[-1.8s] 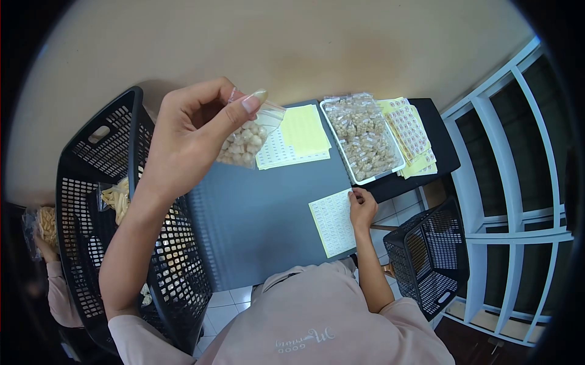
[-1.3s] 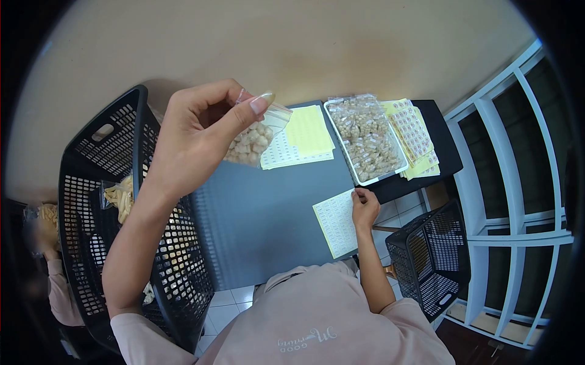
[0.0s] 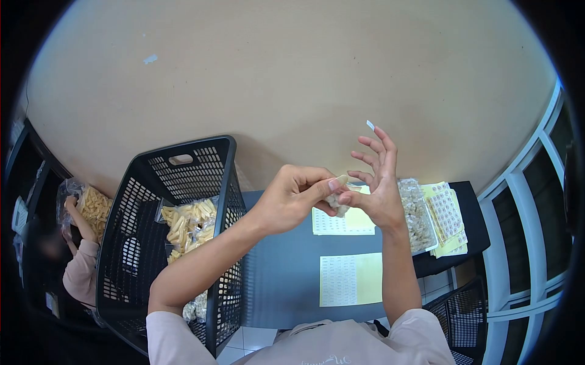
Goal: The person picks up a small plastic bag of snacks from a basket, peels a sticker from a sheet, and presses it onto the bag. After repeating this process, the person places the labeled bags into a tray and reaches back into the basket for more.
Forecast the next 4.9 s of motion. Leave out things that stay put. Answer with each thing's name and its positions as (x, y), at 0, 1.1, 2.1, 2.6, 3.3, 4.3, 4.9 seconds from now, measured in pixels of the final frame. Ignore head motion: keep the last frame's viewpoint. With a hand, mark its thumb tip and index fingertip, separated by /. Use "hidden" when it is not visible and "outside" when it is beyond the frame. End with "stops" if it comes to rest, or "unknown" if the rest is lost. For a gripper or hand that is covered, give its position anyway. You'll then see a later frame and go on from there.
small clear bag of white snacks: (339, 198) (327, 169) (342, 197) (348, 200) (422, 216) hidden hidden
small white sticker: (370, 125) (338, 161) (349, 185) (353, 196) hidden hidden hidden
left hand: (337, 179)/(347, 190) (318, 157)/(334, 162) (341, 193)/(347, 186) (339, 200)/(345, 196) (334, 197)/(345, 184) (159, 224)/(159, 214) (183, 299)/(184, 293)
right hand: (335, 199)/(379, 129) (340, 165)/(344, 158) (356, 190)/(354, 185) (360, 205)/(358, 196) (422, 211)/(424, 207) (428, 210)/(433, 202) (433, 199)/(437, 205)

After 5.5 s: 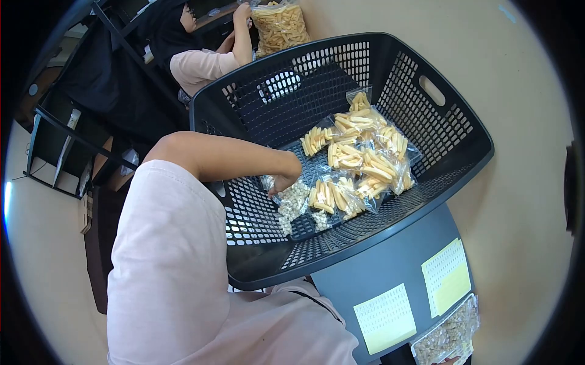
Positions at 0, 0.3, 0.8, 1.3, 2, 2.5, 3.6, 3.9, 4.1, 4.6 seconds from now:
small clear bag of white snacks: hidden (274, 178) (450, 132) (505, 280) (523, 281) (528, 287) (523, 290) (522, 296) (524, 289) (508, 322)
left hand: (266, 198)/(273, 184) (280, 192)/(280, 178) (436, 144)/(441, 118) (504, 287)/(502, 271) (538, 278)/(533, 276) (544, 272)/(534, 281) (544, 280)/(537, 283) (547, 281)/(533, 289) (547, 274)/(538, 279) (521, 328)/(515, 320)
right hand: (455, 357)/(444, 360) (452, 352)/(440, 355) (482, 313)/(475, 316) (485, 290)/(498, 272) (516, 298)/(521, 288) (531, 299)/(534, 292) (533, 290)/(531, 286) (527, 308)/(526, 301) (510, 335)/(501, 332) (391, 340)/(404, 344)

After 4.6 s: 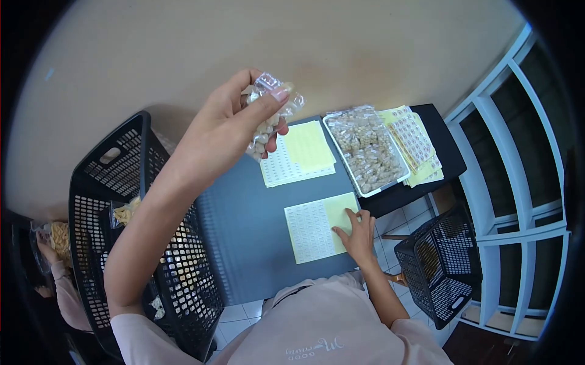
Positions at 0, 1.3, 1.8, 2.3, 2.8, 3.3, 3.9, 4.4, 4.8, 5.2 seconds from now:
small clear bag of white snacks: (269, 119) (264, 132) (246, 107) (247, 105) (248, 103) (250, 103) (256, 114) (272, 119) (282, 138) (284, 151)
small white sticker: hidden hidden hidden (309, 27) (328, 55) (270, 85) (280, 93) (289, 100) (303, 124) (301, 134)
yellow sheet of white stickers: (323, 227) (349, 238) (328, 229) stops
left hand: (283, 86)/(282, 97) (270, 104)/(280, 110) (237, 77)/(266, 84) (263, 104)/(280, 95) (235, 80)/(266, 76) (230, 80)/(256, 65) (249, 94)/(259, 63) (265, 116)/(271, 106) (275, 127)/(279, 122) (274, 130)/(281, 127)
right hand: (341, 228)/(352, 212) (357, 212)/(360, 211) (334, 200)/(339, 197) (314, 37)/(316, 33) (334, 58)/(341, 52) (273, 92)/(275, 84) (282, 85)/(315, 74) (302, 104)/(305, 82) (300, 128)/(296, 121) (328, 140)/(314, 135)

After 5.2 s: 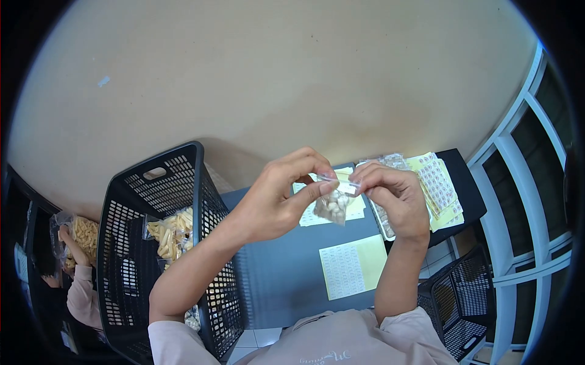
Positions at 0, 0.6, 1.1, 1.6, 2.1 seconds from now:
small clear bag of white snacks: (334, 201) (342, 228) (346, 241) (387, 210) (407, 186)
small white sticker: (347, 189) (349, 226) (355, 240) hidden hidden
left hand: (329, 185)/(333, 182) (337, 226)/(338, 221) (334, 243)/(342, 237) (341, 236)/(343, 230) (328, 208)/(330, 204)
right hand: (366, 194)/(357, 189) (358, 230)/(360, 228) (380, 253)/(382, 245) (400, 212)/(395, 207) (406, 184)/(405, 181)

